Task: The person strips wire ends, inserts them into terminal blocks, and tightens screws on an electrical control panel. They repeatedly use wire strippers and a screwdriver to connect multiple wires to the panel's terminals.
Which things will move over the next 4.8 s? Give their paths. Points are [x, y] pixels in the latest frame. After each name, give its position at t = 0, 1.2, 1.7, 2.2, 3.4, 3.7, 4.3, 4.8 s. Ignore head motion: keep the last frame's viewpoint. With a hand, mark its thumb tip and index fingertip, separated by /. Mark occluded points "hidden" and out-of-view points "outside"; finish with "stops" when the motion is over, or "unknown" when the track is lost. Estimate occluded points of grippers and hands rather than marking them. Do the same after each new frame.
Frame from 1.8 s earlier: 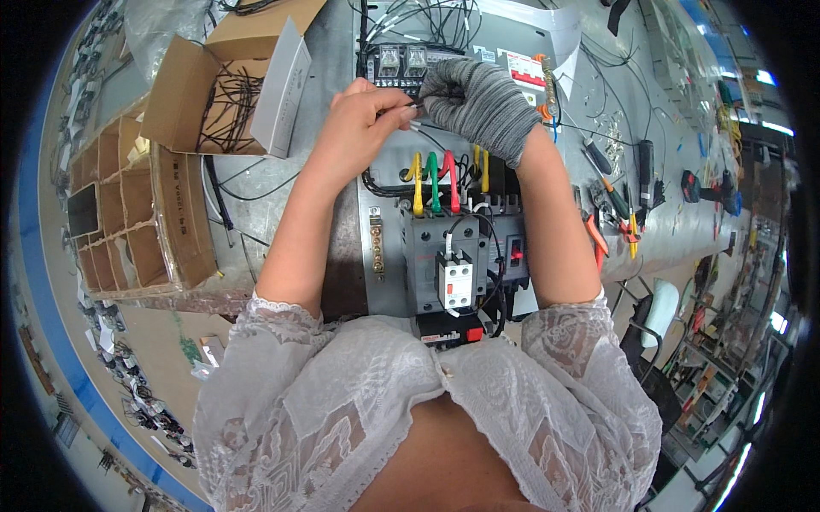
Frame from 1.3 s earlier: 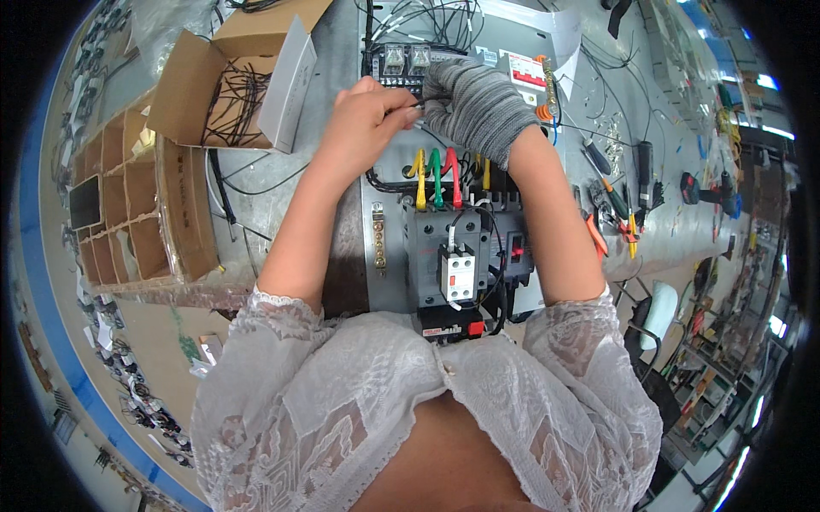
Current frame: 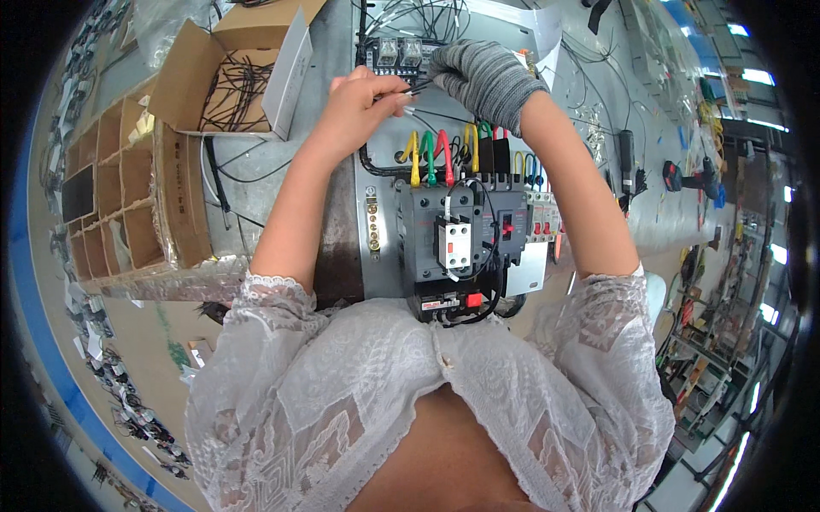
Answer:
orange-handled wire stripper: [576, 214] [576, 214] [576, 214] [558, 207] [427, 70] [433, 71] [426, 78] [470, 65]
thin black wire: [418, 87] [425, 73] [403, 71] hidden [377, 63] [383, 63] [413, 52] [376, 92]
left hand: [403, 99]/[403, 97] [420, 87]/[420, 76] [413, 72]/[411, 74] [412, 71]/[414, 73] [397, 64]/[406, 62] [405, 66]/[413, 62] [423, 48]/[412, 44] [198, 43]/[196, 39]
right hand: [439, 79]/[439, 67] [438, 76]/[441, 64] [618, 173]/[621, 167] [552, 235]/[580, 203] [450, 98]/[457, 52] [457, 101]/[460, 61] [455, 102]/[457, 69] [466, 93]/[473, 66]

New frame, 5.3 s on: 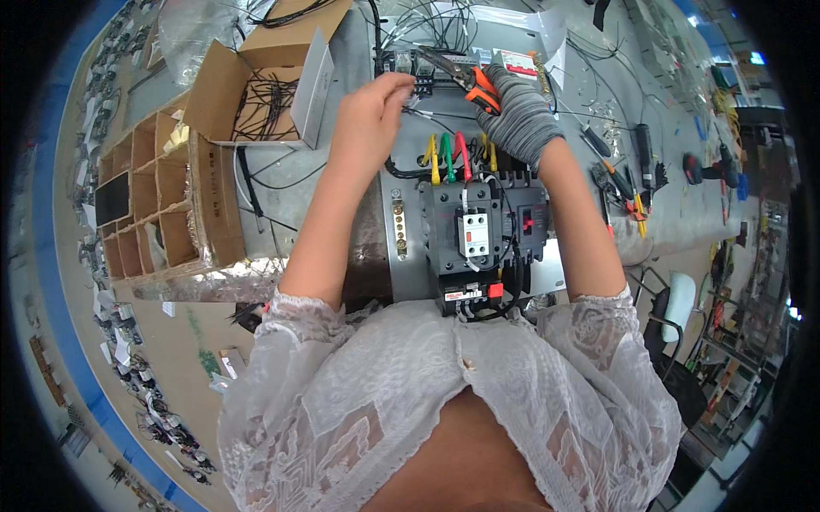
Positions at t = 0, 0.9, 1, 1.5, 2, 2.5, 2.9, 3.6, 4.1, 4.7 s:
orange-handled wire stripper: [470, 84] [446, 93] [447, 93] [452, 96] [456, 94] [503, 71] [465, 87] [453, 94] stops
thin black wire: [410, 97] [402, 94] [402, 94] [399, 89] [408, 82] [404, 105] [402, 77] [398, 85] stops
left hand: [408, 94]/[410, 87] [407, 90]/[411, 88] [406, 90]/[410, 88] [409, 90]/[412, 89] [408, 84]/[412, 83] [391, 119]/[403, 98] [404, 82]/[403, 81] stops
right hand: [482, 111]/[489, 72] [470, 122]/[468, 76] [471, 120]/[470, 75] [469, 123]/[471, 85] [468, 119]/[461, 115] [503, 100]/[505, 71] [488, 116]/[491, 73] [475, 126]/[480, 79] stops

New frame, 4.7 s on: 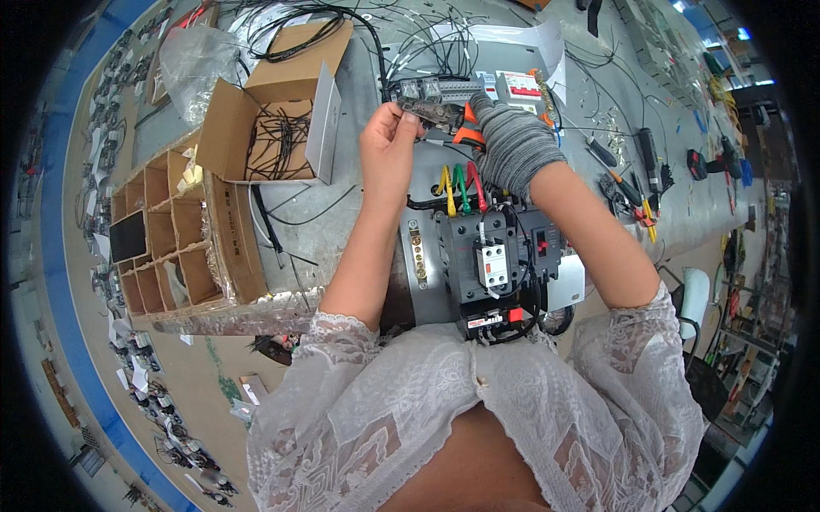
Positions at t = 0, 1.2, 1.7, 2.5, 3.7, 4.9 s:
orange-handled wire stripper: [460, 122] [463, 116] [463, 117] [521, 84] [596, 196] [596, 196]
thin black wire: [404, 111] [409, 110] [411, 112] [420, 107] [404, 116] [416, 123]
left hand: [416, 114]/[420, 116] [415, 111]/[421, 110] [419, 114]/[421, 112] [418, 113]/[426, 108] [416, 126]/[412, 124] [418, 137]/[411, 131]
right hand: [483, 147]/[481, 100] [491, 142]/[485, 99] [490, 144]/[483, 98] [515, 104]/[494, 100] [447, 116]/[451, 117] [433, 98]/[441, 102]

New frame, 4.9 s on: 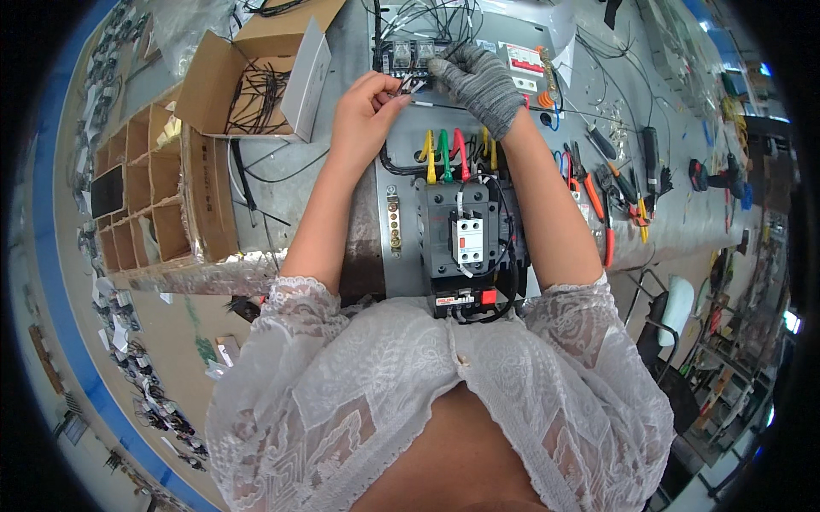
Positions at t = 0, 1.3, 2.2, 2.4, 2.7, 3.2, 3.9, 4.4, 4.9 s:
orange-handled wire stripper: [587, 183] [587, 183] [587, 183] [587, 183] [587, 183] [581, 179] [512, 77] [445, 73] [443, 69]
thin black wire: [406, 86] [416, 75] [432, 66] [404, 62] [398, 44] [420, 54] [424, 49] [422, 64] [423, 60]
left hand: [406, 100]/[400, 94] [415, 85]/[413, 78] [433, 79]/[431, 74] [412, 75]/[411, 72] [410, 65]/[408, 62] [422, 70]/[415, 68] [419, 65]/[415, 64] [419, 73]/[419, 67] [425, 74]/[423, 71]
right hand: [427, 62]/[436, 67] [435, 66]/[435, 63] [453, 55]/[458, 50] [609, 90]/[604, 82] [602, 201]/[610, 192] [574, 183]/[587, 174] [526, 95]/[527, 63] [467, 90]/[464, 49] [463, 88]/[463, 53]

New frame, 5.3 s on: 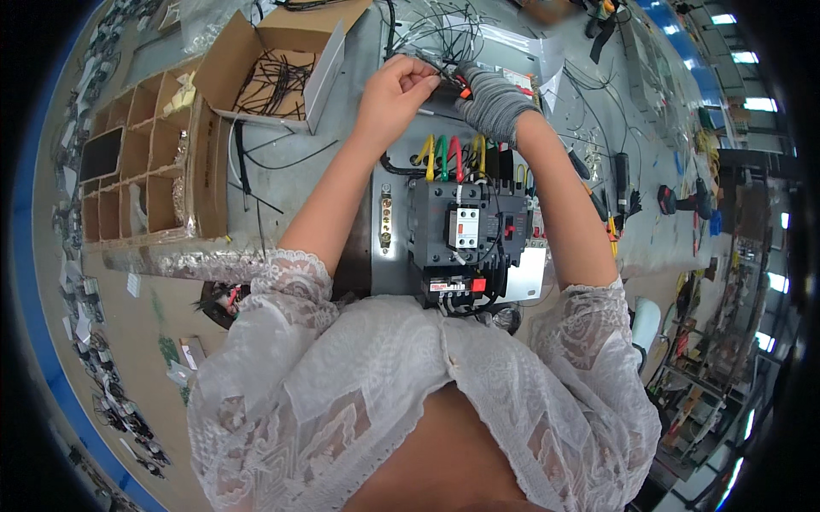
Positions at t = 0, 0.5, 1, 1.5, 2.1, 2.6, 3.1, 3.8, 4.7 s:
orange-handled wire stripper: [456, 83] [458, 84] [457, 84] [453, 88] [457, 77] [477, 82] [463, 55] [460, 80] [461, 77]
thin black wire: [437, 73] [439, 74] [439, 75] [429, 73] [419, 88] [411, 100] [434, 83] [415, 72] [411, 71]
left hand: [435, 83]/[430, 79] [437, 82]/[433, 79] [435, 82]/[433, 78] [420, 77]/[418, 71] [423, 9]/[421, 4] [304, 24]/[307, 13] [432, 82]/[436, 77] [426, 74]/[431, 77] [423, 74]/[426, 80]
right hand: [461, 104]/[464, 79] [460, 103]/[464, 75] [459, 104]/[463, 87] [459, 103]/[462, 79] [452, 94]/[465, 82] [455, 92]/[461, 78] [442, 72]/[452, 55] [473, 105]/[473, 79] [478, 104]/[473, 75]

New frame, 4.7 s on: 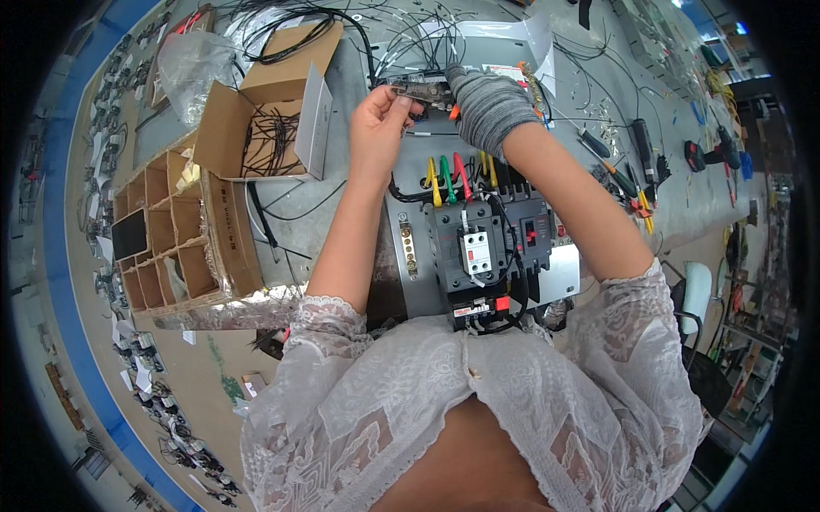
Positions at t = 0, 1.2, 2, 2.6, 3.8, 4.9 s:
orange-handled wire stripper: [442, 95] [431, 74] [446, 93] [455, 106] [463, 73] [444, 91]
thin black wire: [400, 93] [419, 95] [429, 97] hidden hidden hidden
black wire with white sleeve: [424, 134] [424, 134] [424, 134] [418, 131] [439, 106] [424, 92]
left hand: [408, 97]/[414, 102] [417, 102]/[423, 101] [409, 102]/[419, 100] [410, 136]/[407, 121] [430, 116]/[427, 104] [427, 100]/[432, 93]
right hand: [472, 112]/[461, 82] [423, 91]/[422, 57] outside [456, 129]/[456, 104] [447, 93]/[449, 70] [448, 107]/[453, 88]

